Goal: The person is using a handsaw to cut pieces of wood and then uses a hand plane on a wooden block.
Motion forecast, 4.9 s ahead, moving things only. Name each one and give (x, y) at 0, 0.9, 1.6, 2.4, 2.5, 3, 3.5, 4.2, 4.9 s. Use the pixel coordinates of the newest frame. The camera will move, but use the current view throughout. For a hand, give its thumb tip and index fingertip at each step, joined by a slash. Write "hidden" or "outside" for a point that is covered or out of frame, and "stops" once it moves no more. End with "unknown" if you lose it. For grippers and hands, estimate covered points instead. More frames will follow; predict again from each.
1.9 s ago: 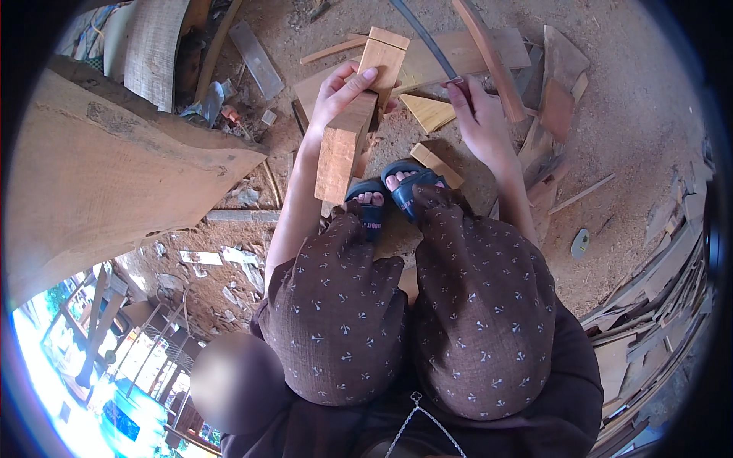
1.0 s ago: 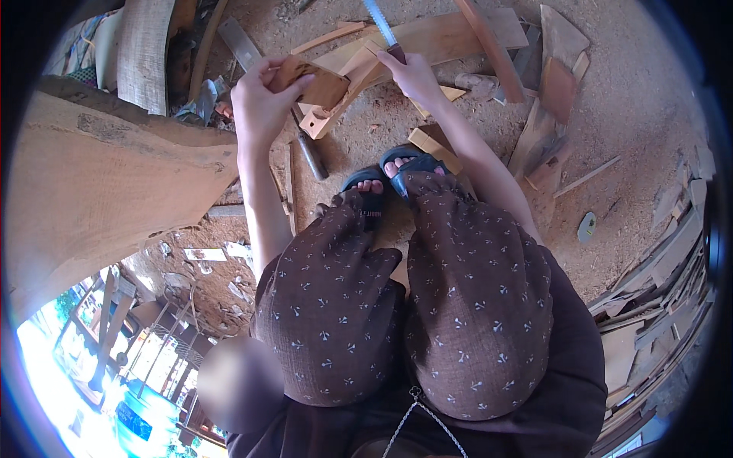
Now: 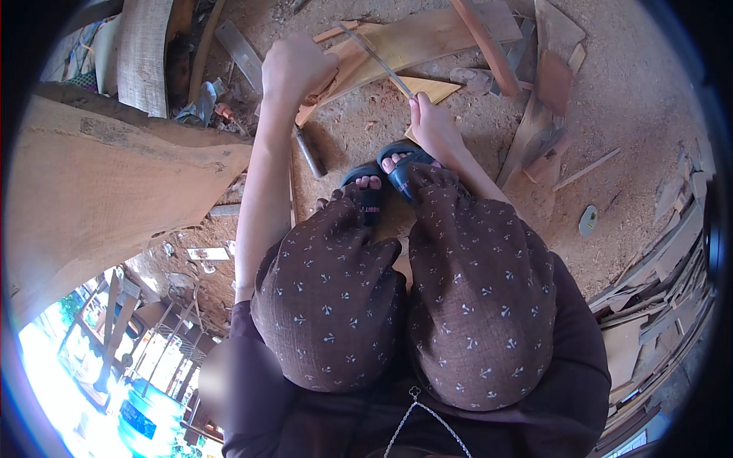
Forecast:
narrow-bladed handsaw: (385, 66) (380, 71) (376, 52) (399, 87) (394, 71) (395, 75) (398, 76) (393, 68) (376, 67)
left hand: (324, 58)/(310, 59) (317, 56)/(310, 49) (329, 53)/(325, 46) (335, 48)/(322, 44) (334, 50)/(321, 45) (324, 49)/(320, 45) (331, 48)/(328, 43) (325, 51)/(327, 43) (321, 54)/(322, 49)
right hand: (413, 105)/(419, 106) (403, 104)/(406, 102) (396, 80)/(398, 79) (425, 120)/(426, 117) (421, 108)/(424, 105) (425, 111)/(429, 112) (426, 113)/(431, 113) (420, 95)/(427, 98) (401, 101)/(405, 100)

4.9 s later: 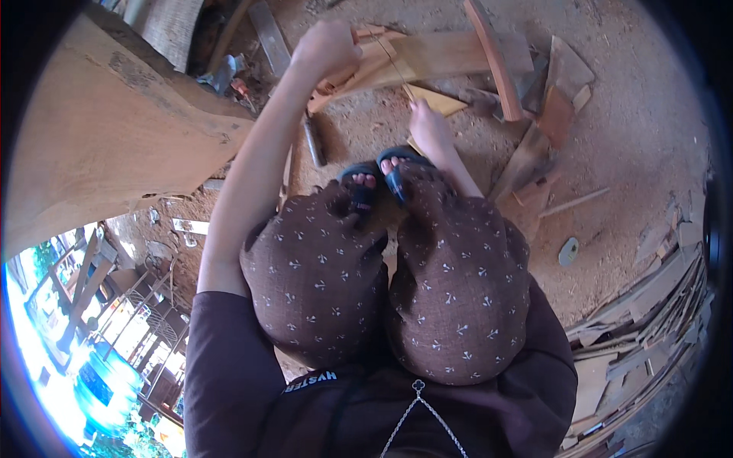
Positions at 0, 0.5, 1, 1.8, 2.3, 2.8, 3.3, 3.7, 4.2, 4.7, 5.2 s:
narrow-bladed handsaw: (397, 73) (396, 67) (399, 65) (412, 91) (410, 87) (414, 86) (413, 86) (405, 74) (405, 70) stops
right hand: (414, 109)/(418, 109) (412, 97)/(414, 98) (413, 94)/(416, 97) (428, 130)/(431, 132) (426, 122)/(430, 125) (428, 121)/(432, 125) (427, 121)/(432, 125) (417, 103)/(422, 106) (415, 98)/(420, 103) (415, 101)/(419, 105) (415, 95)/(419, 100)

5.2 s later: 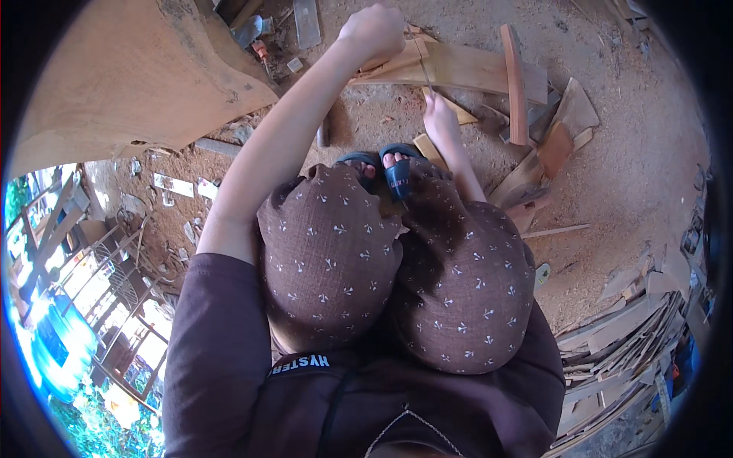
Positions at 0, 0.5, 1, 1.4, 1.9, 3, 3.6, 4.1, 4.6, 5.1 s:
narrow-bladed handsaw: (424, 70) (426, 67) (426, 63) (426, 87) (427, 82) (425, 64) (423, 76) stops
right hand: (429, 98)/(431, 104) (428, 90)/(431, 96) (429, 87)/(432, 93) (432, 122)/(435, 127) (433, 116)/(434, 119) (427, 90)/(430, 94) (429, 112)/(431, 118) (429, 101)/(430, 108) (427, 106)/(429, 113) (427, 101)/(428, 106)

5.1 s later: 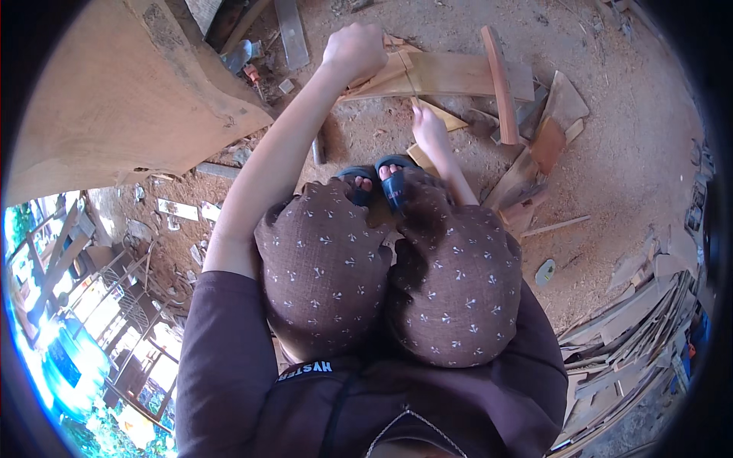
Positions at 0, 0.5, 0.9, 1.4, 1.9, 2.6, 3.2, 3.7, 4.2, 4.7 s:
joined wooden workpiece: (368, 78) (367, 78) (370, 78) (367, 75) (363, 78) (365, 73) (350, 69) stops
left hand: (375, 52)/(372, 49) (374, 50)/(373, 48) (377, 50)/(369, 51) (380, 52)/(375, 47) (376, 53)/(368, 51) (376, 46)/(370, 43) (359, 37)/(351, 35) (367, 23)/(347, 13) (349, 43)/(338, 21) (338, 25)/(334, 12)
right hand: (416, 110)/(418, 116) (415, 106)/(417, 111) (416, 98)/(420, 106) (412, 97)/(415, 105) (420, 126)/(423, 132) (415, 102)/(416, 109) (415, 128)/(418, 135) (424, 132)/(426, 139) (427, 124)/(430, 134) (419, 116)/(421, 125)

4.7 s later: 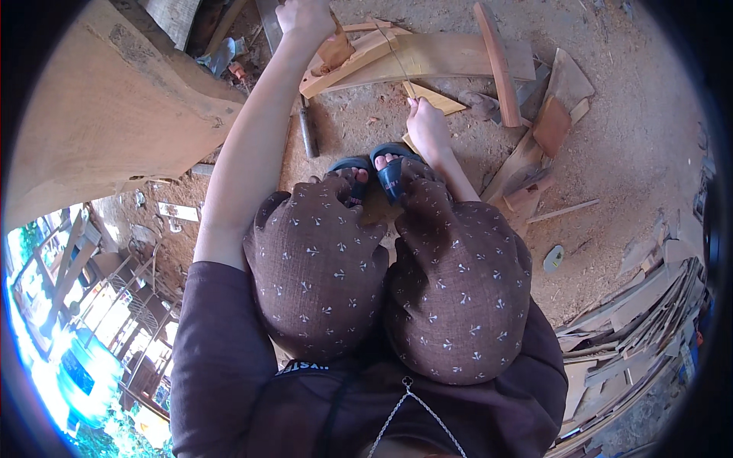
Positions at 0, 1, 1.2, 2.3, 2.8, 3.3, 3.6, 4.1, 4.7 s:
narrow-bladed handsaw: (402, 68) (397, 49) (401, 63) (398, 48) (397, 44) (399, 50) (408, 72) (402, 68) (405, 77)
left hand: (318, 13)/(312, 0) (320, 11)/outside (319, 15)/(311, 2) (325, 24)/outside (329, 26)/(314, 3) (327, 11)/outside (329, 18)/(319, 4) (323, 18)/outside (319, 14)/outside
right hand: (413, 101)/(417, 110) (405, 78)/(410, 87) (415, 99)/(419, 108) (406, 74)/(413, 82) (407, 71)/(413, 80) (405, 74)/(412, 84) (416, 107)/(420, 114) (411, 104)/(416, 113) (414, 112)/(418, 118)

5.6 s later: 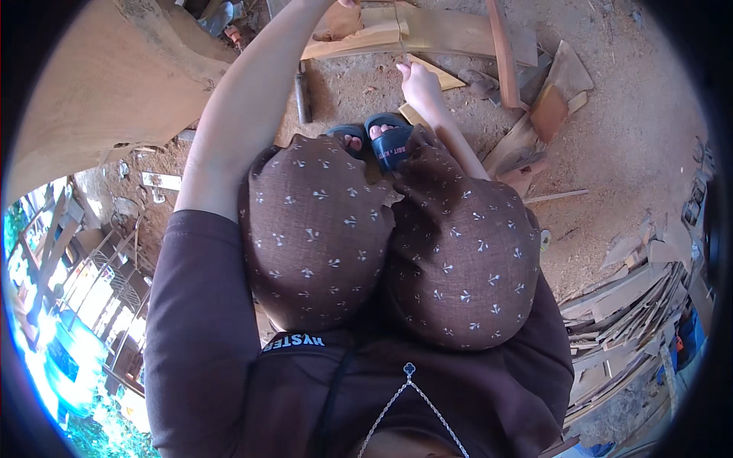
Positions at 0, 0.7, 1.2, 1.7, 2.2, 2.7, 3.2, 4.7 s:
right hand: (400, 64)/(406, 72) (411, 64)/(415, 64) (416, 72)/(418, 69) (409, 65)/(410, 59) (406, 75)/(407, 71) (415, 86)/(415, 78) (407, 75)/(409, 66) (423, 91)/(423, 87)

